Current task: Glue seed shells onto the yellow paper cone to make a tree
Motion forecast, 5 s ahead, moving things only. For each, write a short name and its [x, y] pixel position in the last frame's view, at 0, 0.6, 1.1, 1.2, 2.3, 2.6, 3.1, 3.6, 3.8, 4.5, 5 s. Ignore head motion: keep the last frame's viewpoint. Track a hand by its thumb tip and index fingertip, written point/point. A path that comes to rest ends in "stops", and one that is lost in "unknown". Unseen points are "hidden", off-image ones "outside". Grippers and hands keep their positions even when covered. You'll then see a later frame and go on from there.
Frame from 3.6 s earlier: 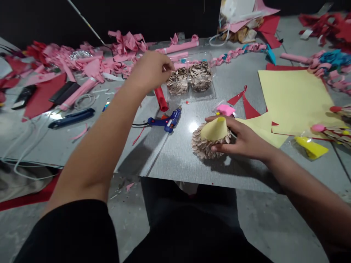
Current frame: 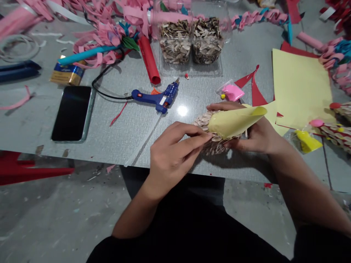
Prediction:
yellow paper cone with seed shells: [225, 128] [225, 128] [225, 128] [225, 128] [225, 128] [222, 128] [218, 130] [219, 129] [219, 127] stops
left hand: [203, 141]/[216, 138] [205, 138]/[216, 137] [207, 138]/[218, 137] [208, 138]/[219, 137] [207, 142]/[220, 139] [204, 145]/[209, 133] [207, 148]/[196, 118] [207, 145]/[208, 135] [206, 141]/[205, 134] [204, 135]/[206, 135] [203, 137]/[204, 136]
right hand: [218, 148]/[210, 109] [218, 148]/[211, 108] [218, 151]/[211, 108] [218, 151]/[211, 107] [218, 150]/[210, 108] [219, 156]/[212, 108] [225, 156]/[215, 101] [217, 146]/[220, 106] [217, 145]/[220, 106] [216, 148]/[219, 110] [216, 149]/[219, 111]

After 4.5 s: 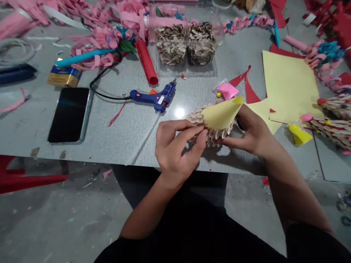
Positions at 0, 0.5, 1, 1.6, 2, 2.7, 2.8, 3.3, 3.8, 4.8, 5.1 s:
yellow paper cone with seed shells: [216, 122] [217, 121] [217, 121] [216, 121] [214, 122] [210, 126] [210, 126] [214, 121] [210, 120] [212, 126] [212, 122]
left hand: [202, 129]/[204, 129] [201, 132]/[202, 130] [202, 132]/[202, 132] [202, 132]/[207, 130] [201, 133]/[206, 131] [196, 145]/[194, 149] [192, 147]/[193, 151] [213, 152]/[196, 135] [216, 150]/[188, 111] [146, 143]/[140, 147] [138, 106]/[149, 91]
right hand: [214, 143]/[215, 106] [214, 143]/[215, 107] [214, 145]/[215, 108] [215, 144]/[215, 110] [213, 143]/[213, 108] [210, 149]/[218, 102] [214, 147]/[218, 101] [204, 150]/[219, 100] [211, 146]/[223, 106] [216, 143]/[230, 90] [212, 144]/[226, 92]

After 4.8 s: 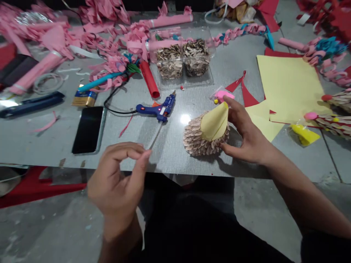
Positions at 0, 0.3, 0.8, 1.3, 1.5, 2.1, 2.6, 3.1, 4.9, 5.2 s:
yellow paper cone with seed shells: [208, 131] [209, 128] [212, 119] [215, 113] [216, 113] [218, 111] [219, 112] [223, 116] [222, 117] [228, 108]
blue hot glue gun: [160, 110] [160, 110] [157, 119] [179, 144] [180, 145] [172, 142] [176, 142] [170, 134] [158, 123] [158, 123]
left hand: [148, 151]/[143, 155] [142, 119]/[151, 105] [153, 125]/[156, 112] [176, 133]/[179, 133] [174, 130]/[177, 133] [167, 129]/[167, 133] [173, 137]/[179, 133] [166, 128]/[169, 129] [145, 95]/[158, 85] [195, 48]/[196, 51]
right hand: [214, 148]/[221, 98] [211, 149]/[218, 100] [204, 144]/[218, 98] [204, 141]/[220, 95] [204, 141]/[221, 96] [206, 140]/[221, 97] [206, 141]/[221, 95] [207, 143]/[224, 96] [215, 134]/[237, 91] [220, 129]/[239, 90]

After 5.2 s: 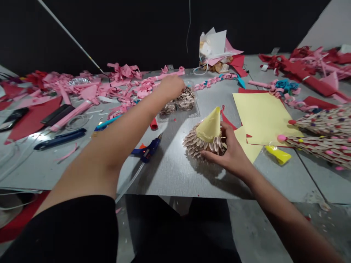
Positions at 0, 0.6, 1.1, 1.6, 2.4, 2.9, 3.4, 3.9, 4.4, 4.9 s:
yellow paper cone with seed shells: [205, 136] [206, 135] [205, 136] [203, 139] [201, 140] [200, 143] [200, 146] stops
pale seed shell: hidden hidden [181, 88] [204, 149] [201, 148] hidden hidden hidden hidden hidden
left hand: [184, 93]/[186, 95] [180, 95]/[181, 93] [182, 89]/[178, 91] [198, 155]/[205, 159] [195, 154]/[201, 153] [187, 163]/[194, 163] [175, 94]/[178, 95] [177, 96]/[179, 95] [180, 94]/[181, 94] [181, 91]/[179, 90]
right hand: [199, 153]/[213, 122] [200, 154]/[211, 123] [199, 156]/[211, 124] [198, 160]/[208, 127] [199, 160]/[207, 128] [194, 161]/[206, 128] [195, 160]/[205, 128] stops

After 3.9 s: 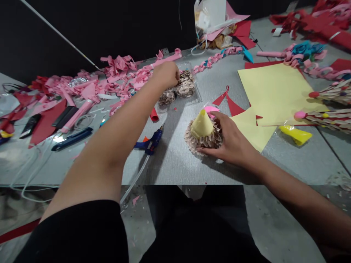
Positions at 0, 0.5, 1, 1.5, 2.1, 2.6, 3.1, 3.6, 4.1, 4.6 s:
yellow paper cone with seed shells: [203, 132] [202, 131] [201, 134] [200, 134] [207, 147] [206, 142] stops
pale seed shell: hidden hidden hidden hidden [173, 145] [188, 159] [199, 152] [202, 152] [203, 152] [194, 159]
left hand: [175, 83]/[177, 81] [178, 80]/[179, 79] [179, 76]/[177, 75] [183, 58]/[173, 57] [167, 144]/[164, 144] [187, 160]/[184, 156] [198, 153]/[199, 155] [202, 153]/[200, 157] [203, 152]/[201, 155] [192, 158]/[191, 156]
right hand: [199, 150]/[207, 113] [199, 149]/[206, 113] [199, 151]/[205, 113] [197, 152]/[202, 115] [202, 164]/[210, 128] [203, 160]/[210, 125] [205, 159]/[211, 127] [204, 159]/[209, 132] [204, 159]/[208, 135] [204, 161]/[209, 136]

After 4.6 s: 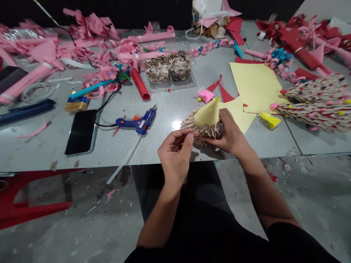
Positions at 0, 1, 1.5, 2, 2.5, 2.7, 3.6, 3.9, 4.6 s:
pale seed shell: [195, 133] [192, 131] [199, 128] [201, 128] [201, 128] hidden hidden hidden hidden
left hand: [193, 131]/[191, 131] [191, 131]/[190, 131] [199, 125]/[195, 133] [200, 127]/[198, 134] [201, 128]/[197, 131] [200, 130]/[194, 136] [173, 55]/[161, 54] [172, 40]/[155, 44] [165, 89]/[157, 84]
right hand: [199, 139]/[206, 115] [200, 140]/[206, 114] [199, 139]/[206, 115] [200, 139]/[206, 115] [199, 139]/[206, 115] [199, 140]/[206, 115] [201, 136]/[213, 99] [200, 136]/[213, 99] [201, 137]/[211, 103]

